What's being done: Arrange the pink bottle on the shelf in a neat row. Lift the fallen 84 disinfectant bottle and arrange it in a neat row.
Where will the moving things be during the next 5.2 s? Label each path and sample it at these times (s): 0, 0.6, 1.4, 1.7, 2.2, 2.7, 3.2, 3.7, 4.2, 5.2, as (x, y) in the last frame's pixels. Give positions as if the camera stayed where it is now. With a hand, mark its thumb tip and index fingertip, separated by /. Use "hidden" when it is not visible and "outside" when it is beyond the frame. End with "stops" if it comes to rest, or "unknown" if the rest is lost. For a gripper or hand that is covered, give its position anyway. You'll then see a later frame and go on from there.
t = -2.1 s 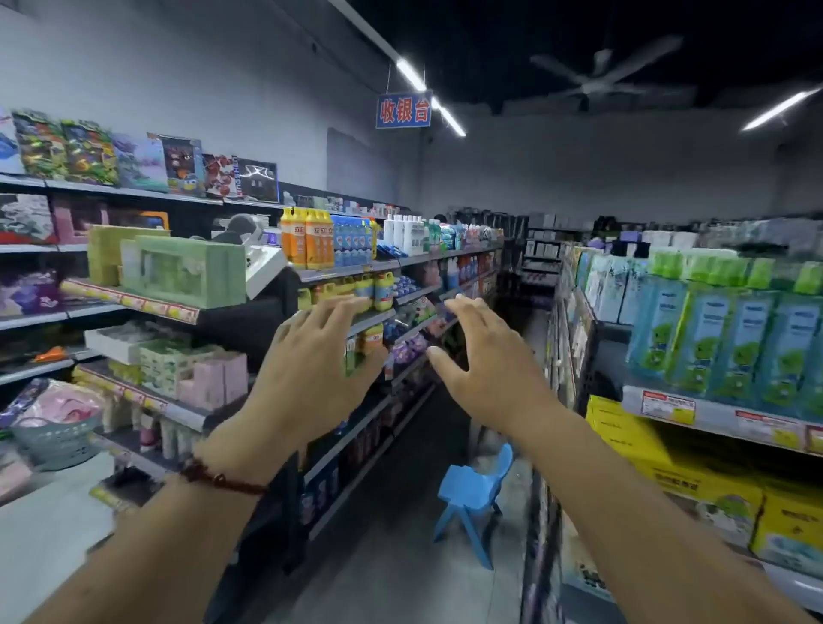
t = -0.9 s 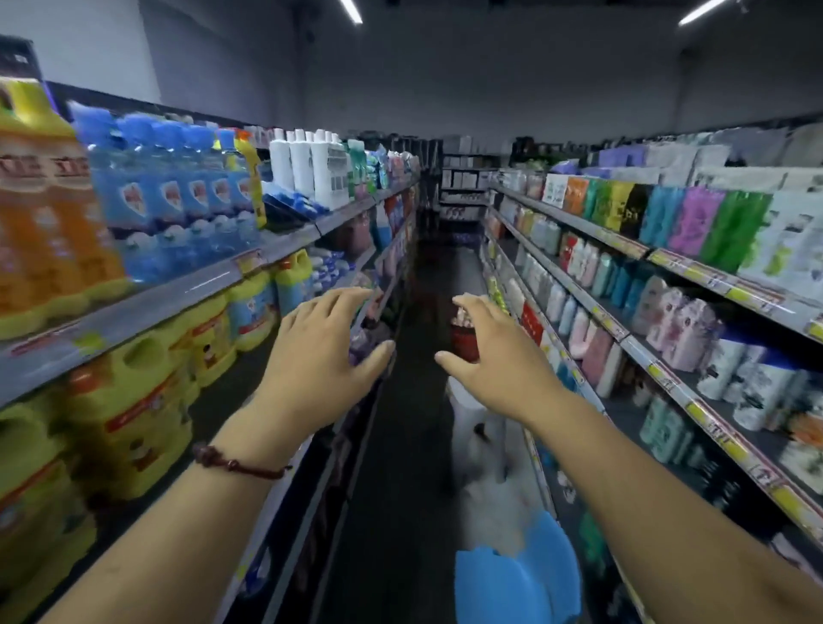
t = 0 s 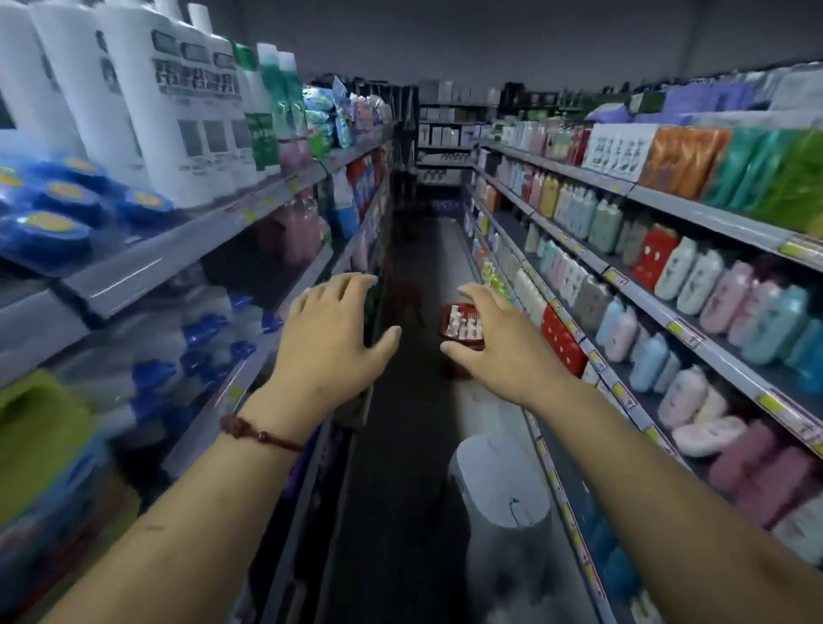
84 disinfectant bottle with red cap: hidden hidden hidden hidden (268, 359) (268, 359) (268, 359) (268, 359) (266, 359) (325, 319)
left hand: (396, 325)/(372, 277) (362, 240)/(346, 223) (291, 252)/(263, 236) (259, 263)/(232, 249) (330, 296)/(306, 288) (340, 320)/(320, 310) (317, 357)/(289, 360) (298, 369)/(272, 363) (275, 367)/(250, 351) (329, 344)/(315, 332)
right hand: (442, 341)/(460, 285) (381, 242)/(382, 216) (303, 248)/(287, 225) (271, 261)/(251, 239) (330, 291)/(312, 268) (347, 304)/(328, 279) (325, 346)/(304, 329) (294, 358)/(275, 344) (278, 364)/(254, 347) (335, 341)/(320, 329)

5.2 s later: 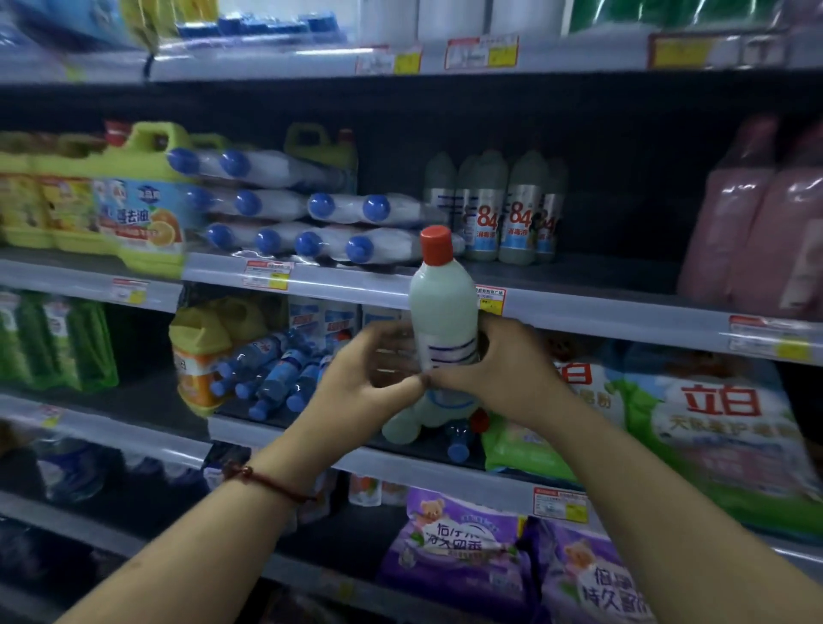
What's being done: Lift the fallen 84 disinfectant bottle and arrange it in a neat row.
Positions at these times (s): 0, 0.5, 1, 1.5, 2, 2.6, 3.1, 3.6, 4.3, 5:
84 disinfectant bottle with red cap: (445, 324) (508, 238) (562, 217) (568, 217) (565, 216) (557, 218) (559, 212) (563, 205) stops
left hand: (426, 379)/(421, 332) (535, 300)/(493, 251) (566, 234)/(546, 213) (565, 245)/(564, 223) (543, 270)/(556, 254) (544, 274)/(549, 259) (540, 260)/(540, 246) (511, 316)/(494, 267) (363, 413)/(357, 374) (397, 377)/(388, 347)
right hand: (418, 376)/(434, 339) (534, 274)/(516, 257) (578, 224)/(591, 208) (563, 245)/(585, 217) (570, 262)/(576, 243) (562, 264)/(551, 253) (556, 254)/(559, 224) (534, 324)/(535, 285) (414, 418)/(419, 383) (407, 383)/(410, 350)

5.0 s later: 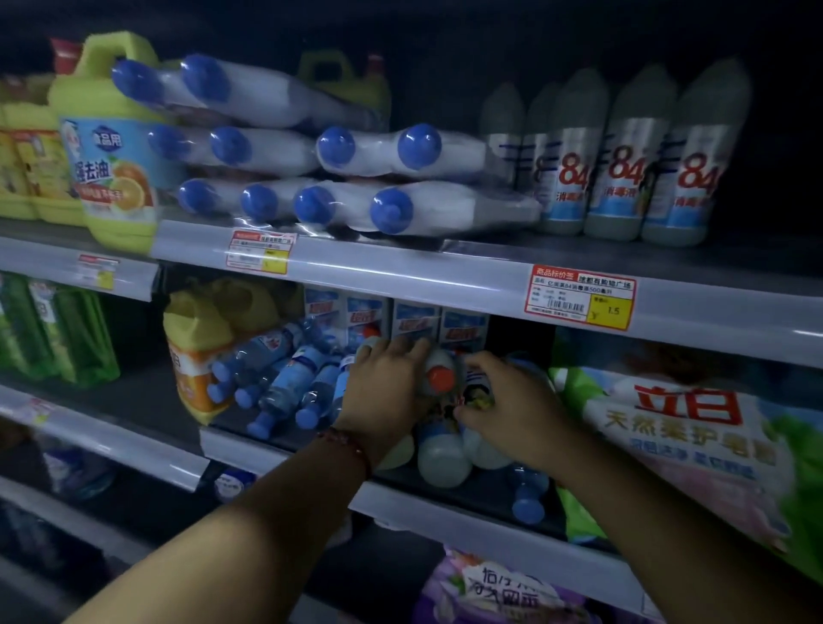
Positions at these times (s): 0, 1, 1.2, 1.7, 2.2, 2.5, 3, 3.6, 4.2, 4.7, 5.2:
84 disinfectant bottle with red cap: (435, 369) (541, 330) (632, 228) (712, 125) (672, 144) (634, 150) (597, 161) (594, 163) (605, 152) stops
left hand: (439, 393)/(427, 350) (471, 426)/(454, 339) (708, 477)/(592, 214) (810, 223)/(773, 144) (765, 122)/(709, 153) (669, 155)/(658, 152) (609, 168)/(590, 192) (573, 224)/(579, 214) (609, 201)/(604, 173) (573, 418)/(539, 293) (390, 486)/(361, 440)
right hand: (454, 405)/(458, 357) (479, 400)/(505, 367) (551, 283)/(580, 315) outside (772, 149)/(801, 66) (674, 172)/(687, 134) (635, 205)/(631, 158) (620, 234)/(603, 209) (658, 197)/(642, 170) (592, 398)/(566, 288) (457, 503)/(452, 427)

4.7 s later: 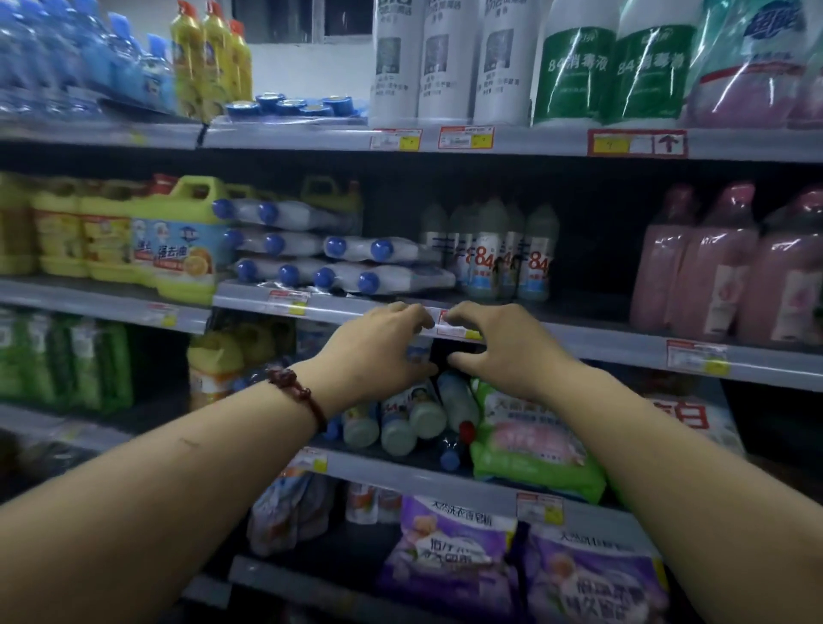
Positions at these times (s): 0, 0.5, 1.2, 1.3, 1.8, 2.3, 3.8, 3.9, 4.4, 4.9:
84 disinfectant bottle with red cap: (360, 422) (360, 422) (351, 398) (352, 398) (350, 403) (365, 399) (530, 250) (530, 250) (523, 249) (521, 247)
left hand: (440, 363)/(431, 318) (365, 437)/(347, 414) (330, 423)/(341, 423) (332, 428)/(341, 418) (345, 418)/(345, 408) (358, 426)/(358, 405) (507, 287)/(510, 292) (507, 291)/(510, 289) (507, 303)/(509, 283) (503, 287)/(509, 281)
right hand: (446, 355)/(441, 316) (402, 433)/(400, 397) (337, 413)/(359, 408) (336, 411)/(360, 404) (351, 430)/(350, 419) (358, 446)/(364, 415) (525, 278)/(536, 277) (530, 283)/(539, 274) (515, 295)/(511, 288) (529, 295)/(518, 283)

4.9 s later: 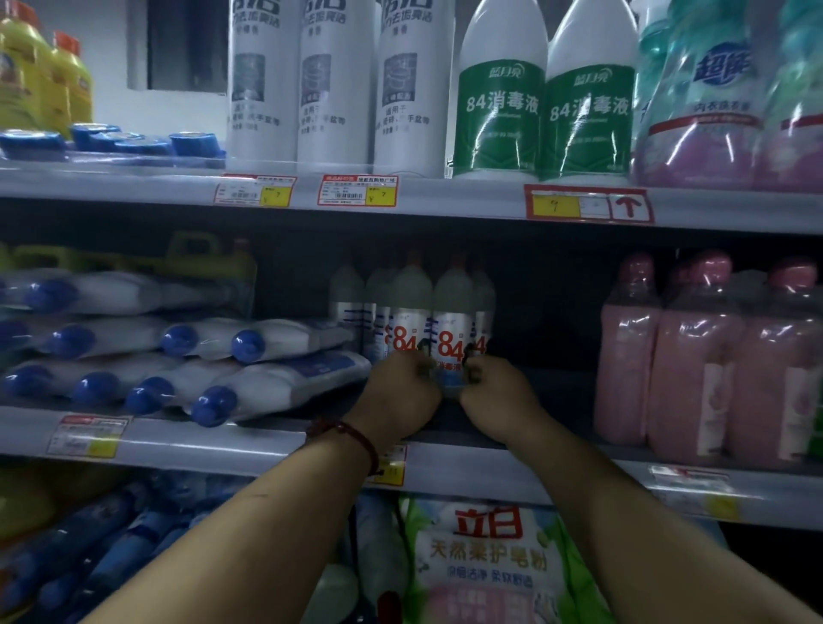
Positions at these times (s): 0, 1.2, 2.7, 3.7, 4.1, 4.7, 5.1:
84 disinfectant bottle with red cap: hidden outside (275, 593) (273, 562) outside (339, 550) (484, 370)
left hand: (430, 383)/(439, 372) outside (284, 585)/(281, 597) (259, 619)/(263, 599) outside outside/(308, 613) (494, 433)/(483, 406)
right hand: (465, 394)/(450, 375) outside/(322, 598) (313, 571)/(331, 566) (282, 585)/(286, 600) outside outside/(351, 604) (491, 419)/(495, 404)

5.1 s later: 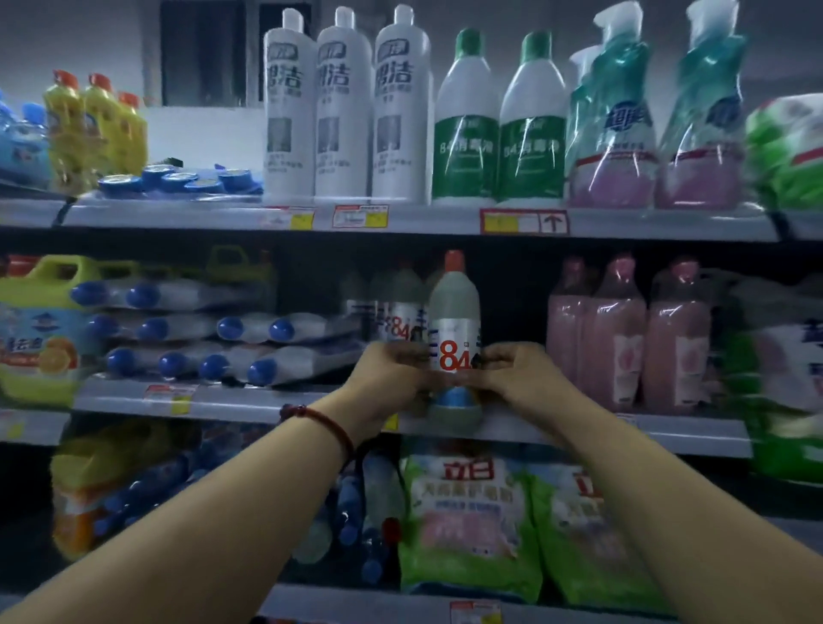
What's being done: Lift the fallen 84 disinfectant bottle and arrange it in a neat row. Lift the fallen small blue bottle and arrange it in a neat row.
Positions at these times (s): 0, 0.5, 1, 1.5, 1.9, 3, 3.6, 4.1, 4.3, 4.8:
84 disinfectant bottle with red cap: (454, 345) (479, 326) (481, 323) (476, 320) (475, 319) (478, 320) (478, 320) hidden hidden hidden
left hand: (455, 384)/(449, 367) (473, 356)/(469, 350) (461, 377)/(461, 376) (464, 370)/(470, 370) (465, 369)/(468, 370) (223, 569)/(217, 504) (183, 568)/(177, 519) (174, 566)/(166, 521) (168, 549)/(169, 506) (175, 536)/(176, 485)
right hand: (454, 375)/(458, 366) (473, 351)/(481, 343) (488, 354)/(488, 355) (474, 364)/(469, 362) (478, 366)/(470, 358) (274, 564)/(281, 499) (223, 555)/(241, 500) (218, 554)/(244, 514) (212, 541)/(243, 499) (224, 523)/(254, 469)

